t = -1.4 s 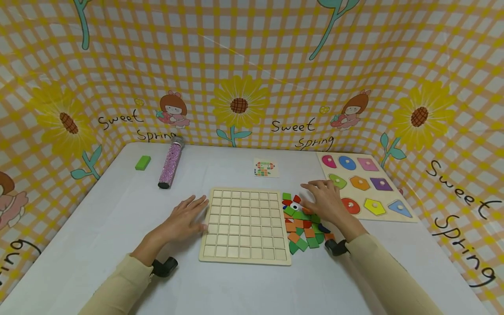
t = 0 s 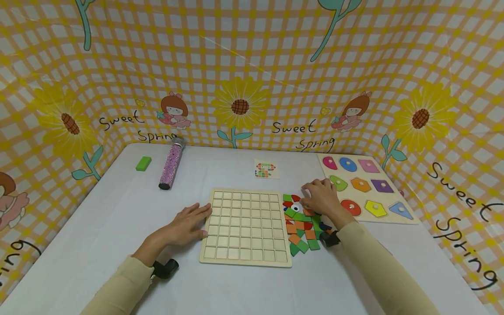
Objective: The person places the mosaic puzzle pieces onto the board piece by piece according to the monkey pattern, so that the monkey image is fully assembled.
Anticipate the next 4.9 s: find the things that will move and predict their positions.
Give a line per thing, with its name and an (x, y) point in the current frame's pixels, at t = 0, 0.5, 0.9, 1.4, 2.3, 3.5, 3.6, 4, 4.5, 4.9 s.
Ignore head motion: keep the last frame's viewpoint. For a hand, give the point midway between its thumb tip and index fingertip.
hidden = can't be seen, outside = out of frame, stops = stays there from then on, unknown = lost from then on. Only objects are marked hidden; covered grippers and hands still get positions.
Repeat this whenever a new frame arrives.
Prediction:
red curved mosaic tile: (296, 199) (295, 196) (296, 196) (296, 195) (289, 191) (229, 200) (228, 201) stops
right hand: (314, 194) (313, 193) (309, 196) (311, 194) (304, 192) (246, 200) stops

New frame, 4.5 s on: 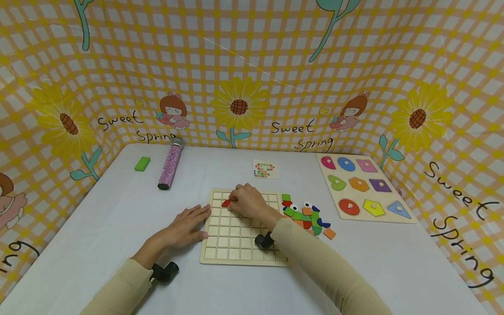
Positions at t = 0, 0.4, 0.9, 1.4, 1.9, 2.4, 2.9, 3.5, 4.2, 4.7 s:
light green square tile: (286, 197) (286, 197) (286, 197) (286, 197) (286, 197) (286, 197) (287, 197) (267, 198) (239, 202) (235, 203)
right hand: (243, 203) (245, 203) (277, 197) (304, 194) (304, 195) (300, 198) (301, 197) (283, 197) (255, 201) (251, 204)

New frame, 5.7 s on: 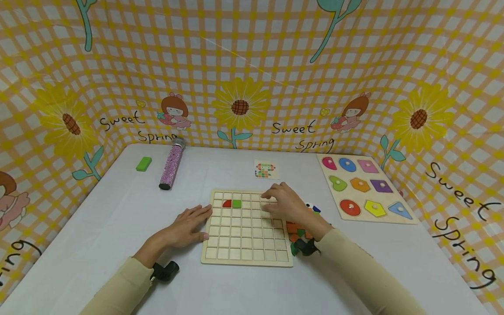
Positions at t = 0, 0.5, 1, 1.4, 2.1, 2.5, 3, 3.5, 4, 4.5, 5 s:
light green square tile: (291, 212) (291, 212) (291, 212) (290, 213) (279, 210) (257, 205) (247, 203) stops
right hand: (275, 202) (313, 213) (312, 213) (303, 215) (293, 209) (272, 204) (262, 203) (260, 204) (267, 203) (306, 207) (323, 213)

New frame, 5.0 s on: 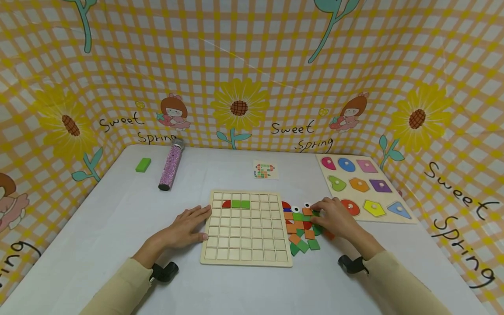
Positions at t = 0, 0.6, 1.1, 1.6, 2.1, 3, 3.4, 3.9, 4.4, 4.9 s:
light green square tile: (316, 217) (316, 217) (316, 217) (316, 218) (317, 218) (269, 206) (256, 201) stops
right hand: (322, 213) (331, 216) (331, 211) (330, 217) (331, 218) (285, 206) (272, 202) (271, 204) (271, 203) (297, 200)

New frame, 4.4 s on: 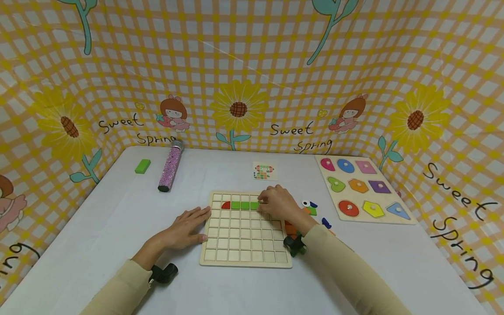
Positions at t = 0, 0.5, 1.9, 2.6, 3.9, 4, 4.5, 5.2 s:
red curved mosaic tile: (285, 206) (285, 206) (287, 201) (287, 200) (264, 202) stops
right hand: (271, 204) (296, 201) (299, 197) (298, 202) (276, 203) stops

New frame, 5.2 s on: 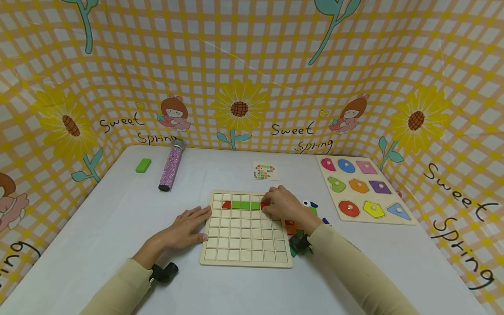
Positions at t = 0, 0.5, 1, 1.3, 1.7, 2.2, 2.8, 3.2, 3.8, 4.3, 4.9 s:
small dark blue mosaic tile: (287, 211) (287, 211) (287, 211) (287, 211) (286, 204) (286, 203) (285, 201) (285, 198) (284, 197) (277, 197) (235, 205)
right hand: (275, 205) (291, 202) (302, 204) (301, 204) (302, 197) (302, 203) (301, 204) (299, 201) (298, 197) (289, 198) (250, 206)

